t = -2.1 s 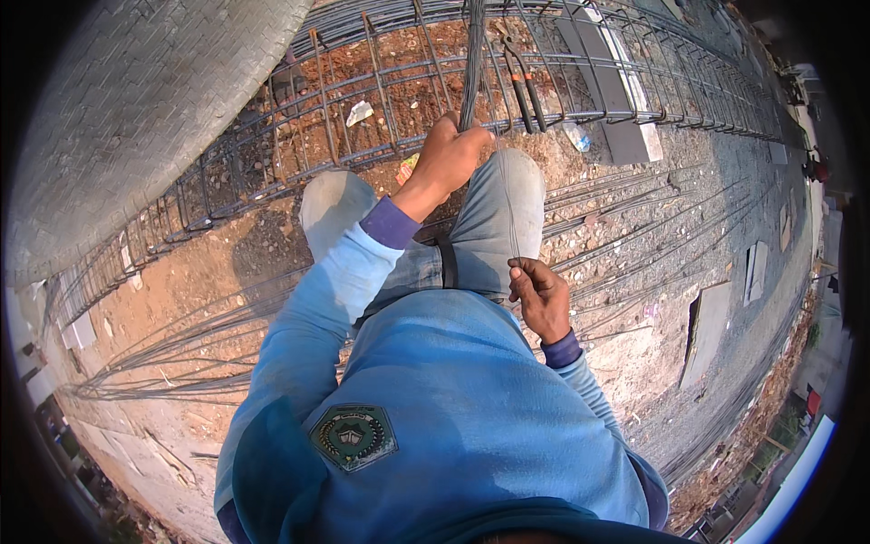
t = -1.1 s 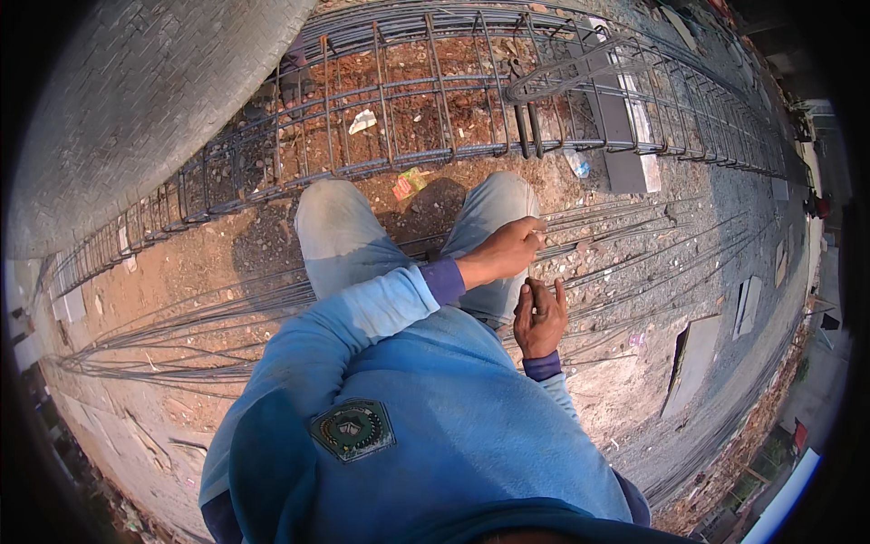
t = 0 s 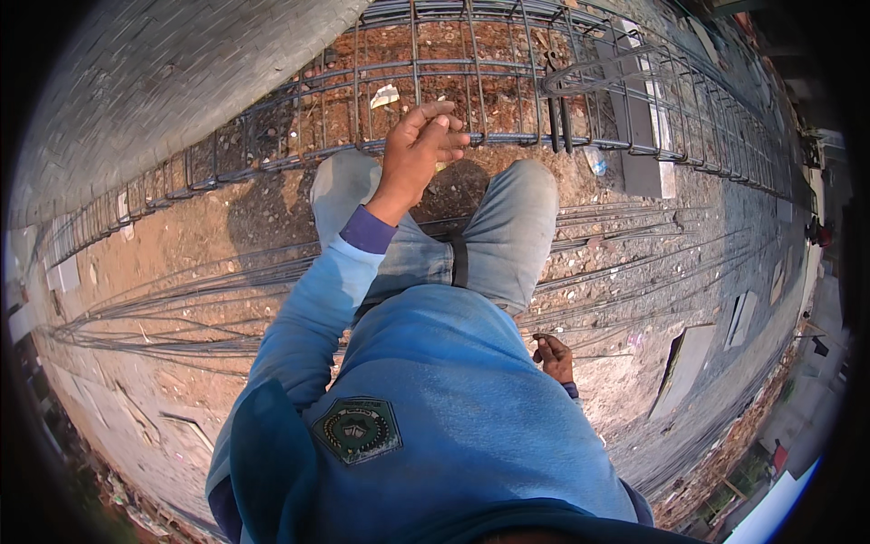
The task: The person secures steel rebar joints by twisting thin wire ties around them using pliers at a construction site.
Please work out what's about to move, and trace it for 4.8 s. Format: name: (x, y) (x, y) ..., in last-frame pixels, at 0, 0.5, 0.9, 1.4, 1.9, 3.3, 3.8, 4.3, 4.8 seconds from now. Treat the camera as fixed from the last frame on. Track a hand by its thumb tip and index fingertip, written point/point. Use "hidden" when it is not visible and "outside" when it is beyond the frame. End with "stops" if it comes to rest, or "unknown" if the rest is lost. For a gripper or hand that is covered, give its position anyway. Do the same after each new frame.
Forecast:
bundle of thin tie wires: (595, 72) (595, 72) (595, 72) (595, 72) (595, 72) (595, 72) (610, 72) (646, 100) (641, 113)
single thin tie wire: (478, 234) (503, 274) (479, 250) (457, 225) (474, 218) (579, 200) (597, 172) (624, 189) (619, 168)
left hand: (445, 121)/(451, 107) (485, 210)/(486, 207) (466, 169)/(478, 158) (428, 142)/(428, 106) (469, 174)/(473, 146) (482, 156)/(474, 123) (562, 107)/(554, 66) (632, 164)/(603, 132) (559, 141)/(536, 111)
right hand: (541, 340)/(535, 338) (539, 328)/(532, 324) (531, 335)/(522, 333) (528, 337)/(521, 337) (488, 257)/(490, 243) (572, 210)/(558, 206) (601, 178)/(590, 178) (632, 190)/(622, 189) (625, 177)/(613, 174)

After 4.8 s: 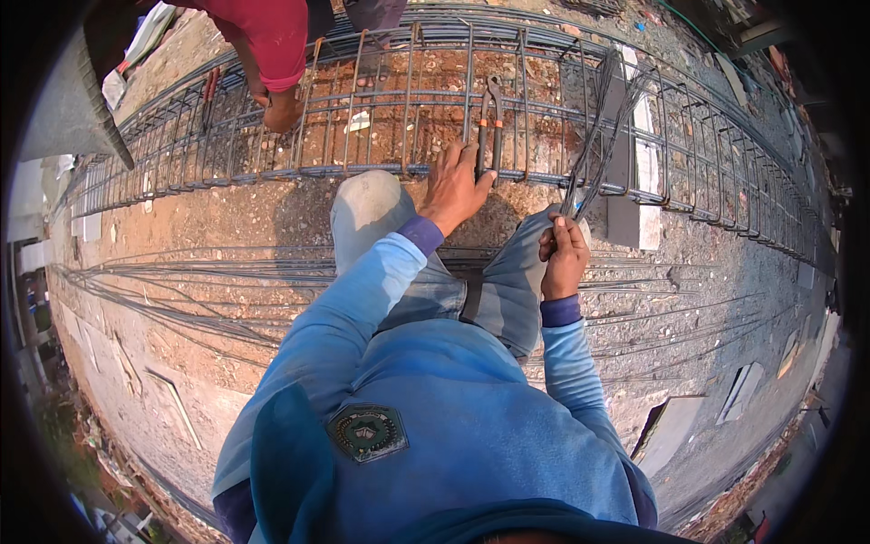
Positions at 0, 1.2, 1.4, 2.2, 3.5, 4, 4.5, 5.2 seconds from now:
single thin tie wire: (559, 209) (563, 250) (542, 208) (471, 176) (473, 175) (467, 172) (464, 171) (472, 164)
left hand: (491, 177)/(470, 144) (534, 168)/(520, 124) (466, 174)/(453, 159) (466, 193)/(467, 184) (472, 189)/(477, 193) (462, 187)/(464, 193) (453, 174)/(451, 171) (472, 153)/(453, 169)
right hand: (564, 221)/(552, 216) (561, 263)/(552, 257) (548, 234)/(547, 222) (496, 167)/(492, 165) (489, 160)/(494, 158) (475, 163)/(475, 160) (468, 168)/(475, 166) (467, 168)/(473, 167)

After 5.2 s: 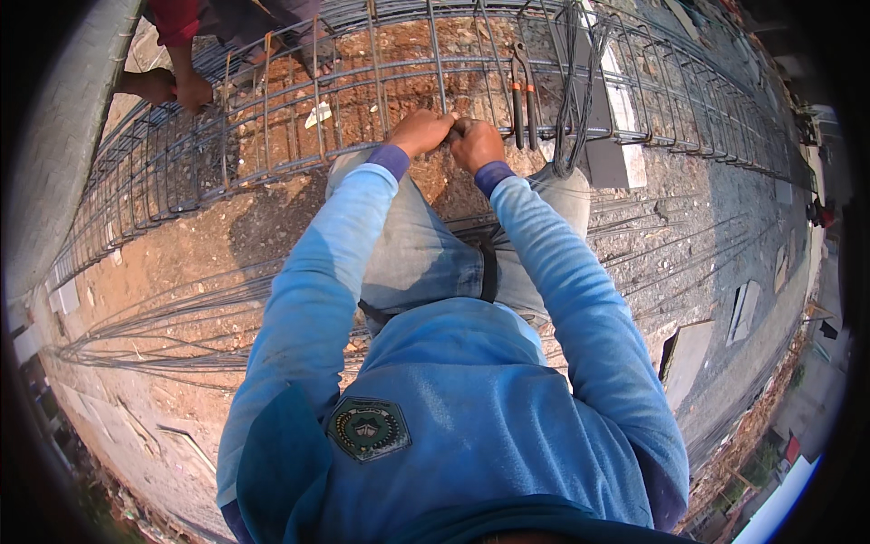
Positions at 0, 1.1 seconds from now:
single thin tie wire: (453, 128) (446, 148)
left hand: (450, 117)/(433, 138) (456, 139)/(439, 145)
right hand: (449, 133)/(454, 131) (438, 151)/(441, 149)

